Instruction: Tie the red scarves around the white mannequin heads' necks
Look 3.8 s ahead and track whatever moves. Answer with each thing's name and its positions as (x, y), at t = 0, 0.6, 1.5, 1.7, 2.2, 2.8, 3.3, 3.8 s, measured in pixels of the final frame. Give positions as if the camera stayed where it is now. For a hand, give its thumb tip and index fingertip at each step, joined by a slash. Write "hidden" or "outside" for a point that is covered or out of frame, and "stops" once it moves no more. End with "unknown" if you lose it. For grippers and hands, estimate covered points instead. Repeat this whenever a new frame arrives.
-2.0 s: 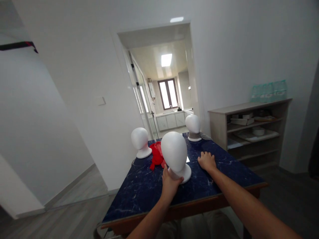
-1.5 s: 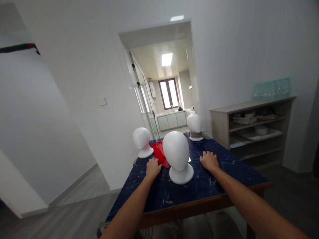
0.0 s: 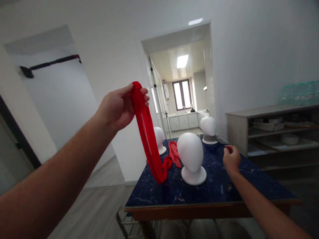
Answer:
bright red scarf: (149, 138) (174, 135) (205, 130) (212, 160) (210, 176) (201, 178) stops
left hand: (134, 84)/(140, 86) (137, 74)/(159, 71) (151, 131)/(157, 129) (155, 145)/(160, 142) (173, 176)/(174, 169) (201, 179)/(202, 176) (204, 182)/(203, 173) (197, 177)/(193, 174)
right hand: (225, 148)/(224, 146) (177, 168)/(173, 161) (209, 133)/(214, 135) (208, 144)/(212, 146) (207, 168)/(207, 167) (201, 171)/(200, 168) (199, 174)/(197, 178) (202, 175)/(204, 175)

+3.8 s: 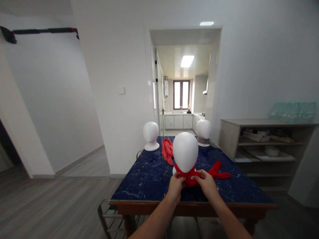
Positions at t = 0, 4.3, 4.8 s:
white mannequin head: (185, 155) hidden (213, 138)
bright red scarf: (191, 177) hidden (208, 150)
left hand: (188, 177)/(185, 174) (182, 183)/(180, 169) (182, 182)/(179, 169)

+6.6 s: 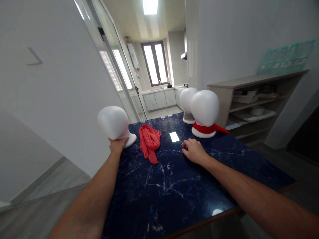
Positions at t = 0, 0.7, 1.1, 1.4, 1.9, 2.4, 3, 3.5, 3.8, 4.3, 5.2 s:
white mannequin head: (115, 125) (101, 164) (129, 170) (158, 176) (172, 185) (171, 198) outside hidden hidden hidden hidden
coral red scarf: (150, 141) (150, 141) (169, 136) (186, 137) (188, 140) (189, 140) (202, 142) (210, 147) (192, 153) (185, 210) (216, 217)
left hand: (129, 139)/(112, 137) (136, 176)/(126, 167) unknown

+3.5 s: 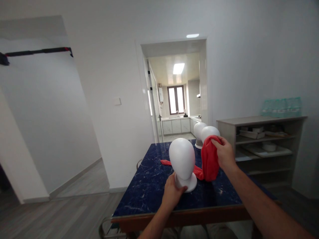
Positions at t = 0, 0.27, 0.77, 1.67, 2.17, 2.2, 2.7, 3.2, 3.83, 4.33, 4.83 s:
coral red scarf: (209, 161) (198, 161) (191, 193) (207, 187) (206, 163) (206, 162) (211, 145) (205, 177) (202, 194) (198, 191) (195, 189)
right hand: (212, 139)/(213, 137) (187, 139)/(187, 136) (183, 174)/(181, 176) (205, 178)/(197, 168) (199, 183)/(196, 177) (200, 179)/(198, 176) (214, 149)/(213, 152) (194, 155)/(196, 155) (195, 171)/(196, 170) (191, 169)/(195, 170) (195, 178)/(195, 173)

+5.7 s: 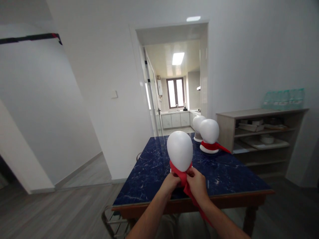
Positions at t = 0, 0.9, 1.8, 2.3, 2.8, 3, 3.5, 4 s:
coral red scarf: (184, 178) (183, 176) (182, 178) (186, 176) (187, 175) (187, 175) (190, 171) (191, 168)
left hand: (186, 181)/(186, 176) (186, 176)/(183, 174) (183, 172)/(183, 175) (182, 171)/(183, 173) (182, 186)/(171, 160) (185, 183)/(171, 159) (182, 183)/(172, 161) (182, 184)/(172, 160)
right hand: (187, 173)/(186, 175) (187, 175)/(188, 174) (188, 182)/(182, 176) (193, 173)/(194, 181) (194, 172)/(199, 178) (196, 174)/(200, 180) (219, 171)/(226, 175) (214, 160)/(212, 161)

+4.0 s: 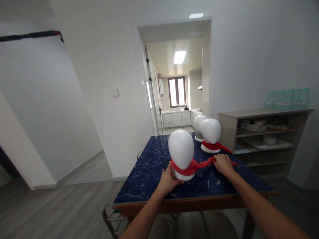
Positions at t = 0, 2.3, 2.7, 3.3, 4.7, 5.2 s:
white mannequin head: (181, 153) (229, 149) stops
coral red scarf: (192, 167) (224, 164) (229, 166) (233, 167) stops
left hand: (183, 183)/(173, 159) (181, 177)/(179, 170) (181, 177)/(180, 172) (179, 167)/(178, 161) (175, 164)/(174, 160) (175, 163)/(174, 160)
right hand: (215, 160)/(213, 161) (225, 161)/(229, 155) (232, 168)/(241, 162) (181, 167)/(182, 160) stops

